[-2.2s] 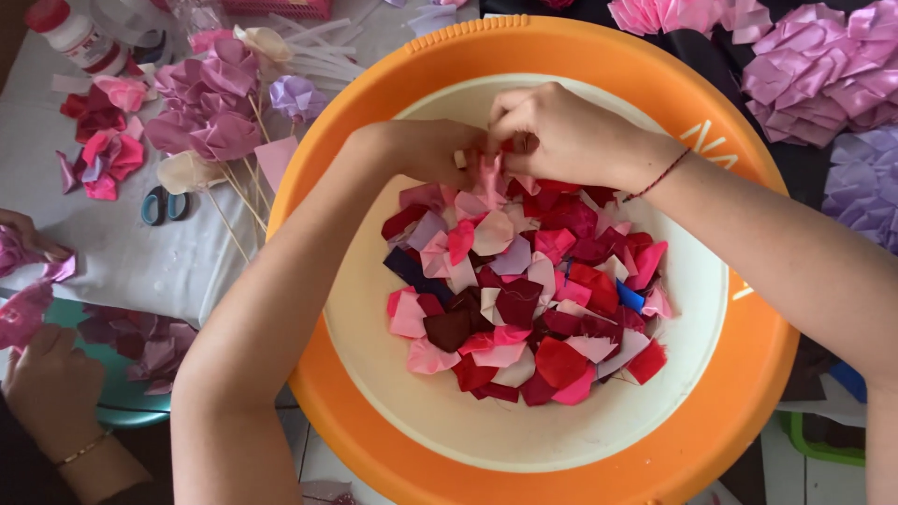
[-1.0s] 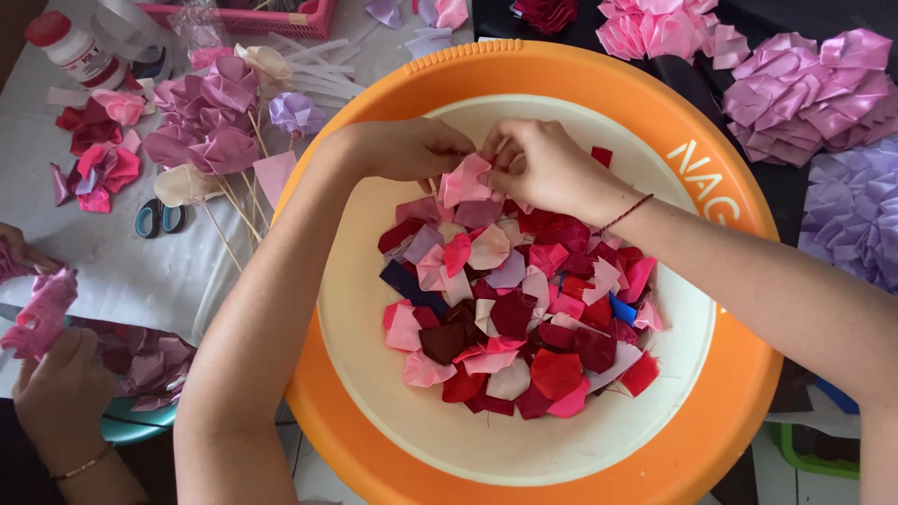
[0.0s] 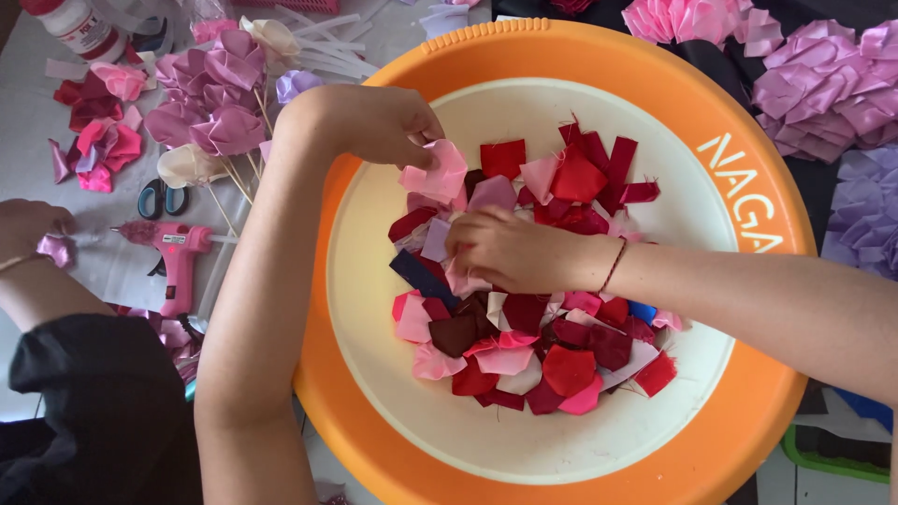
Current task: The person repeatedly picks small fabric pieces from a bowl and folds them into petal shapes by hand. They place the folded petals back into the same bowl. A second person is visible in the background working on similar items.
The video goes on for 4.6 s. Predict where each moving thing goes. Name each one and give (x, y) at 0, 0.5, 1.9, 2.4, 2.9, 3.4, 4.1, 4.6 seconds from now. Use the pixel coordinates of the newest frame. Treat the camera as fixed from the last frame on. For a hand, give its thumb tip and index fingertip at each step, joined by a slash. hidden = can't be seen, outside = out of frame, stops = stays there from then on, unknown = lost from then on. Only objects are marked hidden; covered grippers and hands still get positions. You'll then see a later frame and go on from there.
bunch of light pink satin petals: (436, 173) (454, 154) (438, 184) (437, 187) (450, 189) (469, 172) (447, 187) (446, 188)
light pink fabric petal: (460, 276) (467, 127) hidden hidden hidden hidden hidden hidden
light pink fabric petal: (413, 320) (413, 320) (413, 320) (437, 273) (463, 189) hidden hidden hidden
light pink fabric petal: (435, 362) (435, 362) (435, 362) (435, 362) (435, 362) (435, 362) (435, 362) (420, 307)
left hand: (431, 162)/(433, 144) (440, 123)/(441, 144) (431, 171)/(436, 172) (433, 174)/(427, 179) (447, 173)/(453, 187) (481, 153)/(480, 180) (435, 177)/(432, 189) (434, 178)/(429, 187)
right hand: (476, 269)/(466, 284) (473, 159)/(470, 155) (465, 355)/(428, 342) (443, 277)/(440, 268) (482, 199)/(481, 207) (495, 178)/(489, 181) (488, 366)/(457, 391) (447, 325)/(437, 319)

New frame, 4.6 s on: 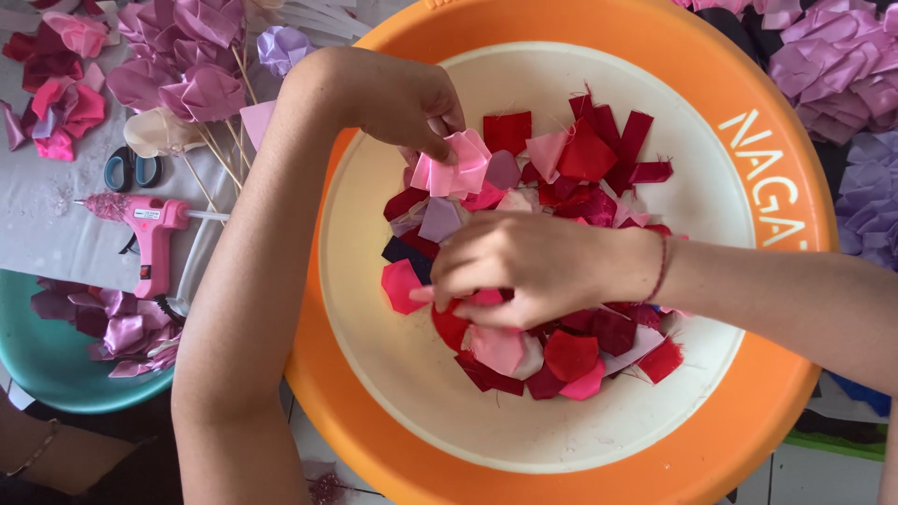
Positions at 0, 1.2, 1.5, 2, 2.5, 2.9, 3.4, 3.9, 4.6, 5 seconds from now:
bunch of light pink satin petals: (452, 166) (474, 148) (461, 159) (455, 165) (452, 166) (471, 159) (488, 175) (495, 257) (486, 249) (484, 242)
light pink fabric petal: (425, 295) (489, 123) hidden hidden hidden hidden hidden hidden hidden hidden
light pink fabric petal: (495, 346) (495, 346) (495, 346) (495, 346) (453, 311) (515, 150) hidden hidden hidden hidden
left hand: (439, 154)/(433, 164) (487, 145)/(455, 154) (456, 145)/(428, 132) (449, 156)/(451, 148) (443, 155)/(443, 155) (462, 147)/(438, 158) (480, 164)/(493, 180) (481, 231)/(488, 248) (463, 225)/(458, 248) (466, 220)/(455, 240)
right hand: (456, 315)/(445, 308) (491, 164)/(497, 163) (497, 213)/(513, 208) (514, 340)/(454, 338) (464, 300)/(471, 300) (482, 164)/(492, 148) (494, 181)/(520, 163) (538, 287)/(547, 254) (570, 290)/(539, 282) (542, 172)/(550, 173)

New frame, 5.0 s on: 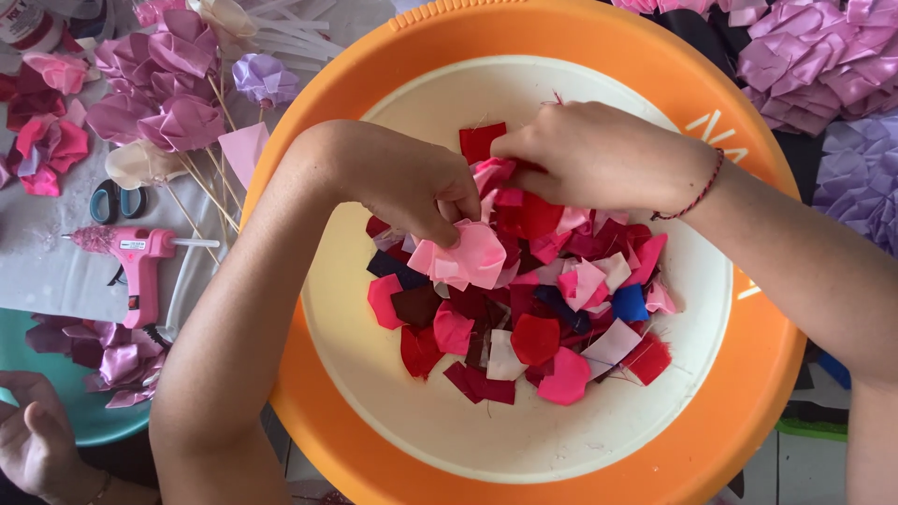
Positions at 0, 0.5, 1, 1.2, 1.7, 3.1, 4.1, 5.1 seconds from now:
bunch of light pink satin petals: (460, 255) (456, 246) (455, 245) (452, 244) (450, 238) (449, 234) (470, 172) (479, 99)
left hand: (440, 235)/(432, 255) (436, 228)/(412, 218) (434, 230)/(417, 242) (427, 225)/(419, 239) (428, 217)/(415, 216) (426, 212)/(419, 217) (443, 161)/(436, 176) (453, 87)/(423, 89)
right hand: (515, 182)/(523, 182) (528, 230)/(499, 210) (527, 292)/(525, 282) (519, 288)/(532, 275) (523, 214)/(524, 227) (548, 199)/(555, 190) (478, 166)/(501, 158) (517, 198)/(509, 183)

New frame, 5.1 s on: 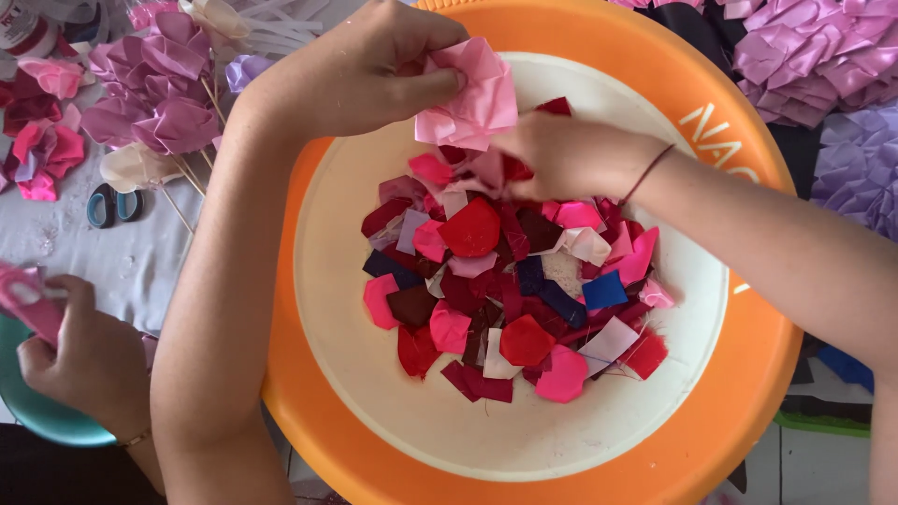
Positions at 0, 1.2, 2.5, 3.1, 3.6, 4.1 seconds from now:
bunch of light pink satin petals: (467, 95) (465, 74) (435, 77) (489, 130) (498, 82) (462, 239)
flat pink fabric square: hidden hidden (522, 133) (516, 36) (529, 15) outside
left hand: (441, 84)/(410, 87) (430, 67)/(403, 67) (407, 67)/(383, 69) (486, 120)/(484, 137) (497, 74)/(504, 83) (463, 223)/(440, 198)
right hand: (511, 195)/(502, 180) (491, 175)/(488, 170) (524, 165)/(469, 154) (567, 30)/(541, 2) unknown

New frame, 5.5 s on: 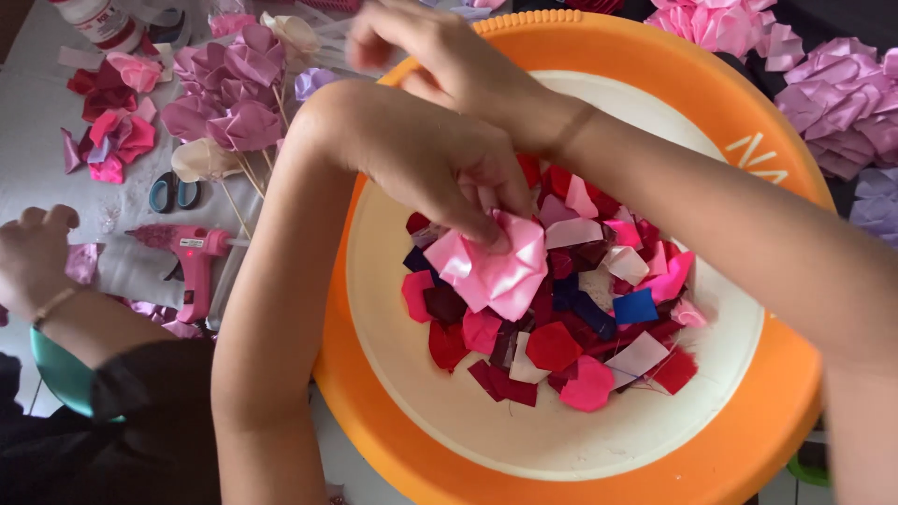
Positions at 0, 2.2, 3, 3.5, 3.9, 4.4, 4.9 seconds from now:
bunch of light pink satin petals: (491, 262) (558, 188) (515, 235) (445, 204) (445, 199) (449, 193) (453, 187)
left hand: (501, 242)/(500, 264) (542, 194)/(533, 183) (509, 211)/(504, 211) (438, 191)/(447, 182) (436, 178)/(443, 172) (445, 175)/(454, 156) (452, 171)/(447, 168)

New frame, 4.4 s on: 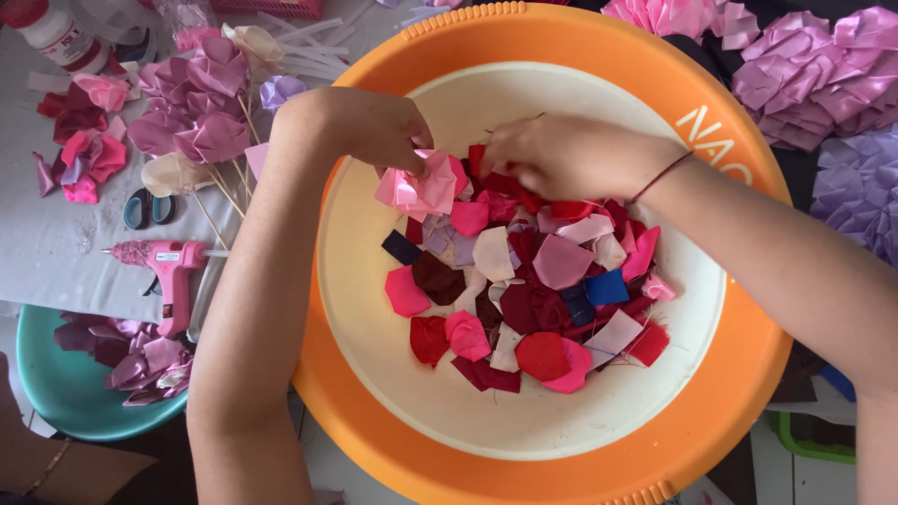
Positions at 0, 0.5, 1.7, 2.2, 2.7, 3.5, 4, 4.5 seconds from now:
bunch of light pink satin petals: (420, 185) (423, 179) (425, 176) (445, 150) (436, 155) (427, 167) (416, 189) (417, 193)
left hand: (412, 167)/(424, 149) (420, 163)/(417, 161) (425, 163)/(423, 145) (438, 134)/(424, 133) (434, 139)/(441, 125) (427, 146)/(435, 141) (418, 176)/(428, 167) (420, 177)/(428, 173)
right hand: (529, 172)/(491, 179) (517, 211)/(522, 206) (526, 220)/(490, 195) (541, 196)/(483, 153) (527, 201)/(522, 200) (488, 228)/(481, 238) (508, 182)/(493, 179) (582, 248)/(545, 196)

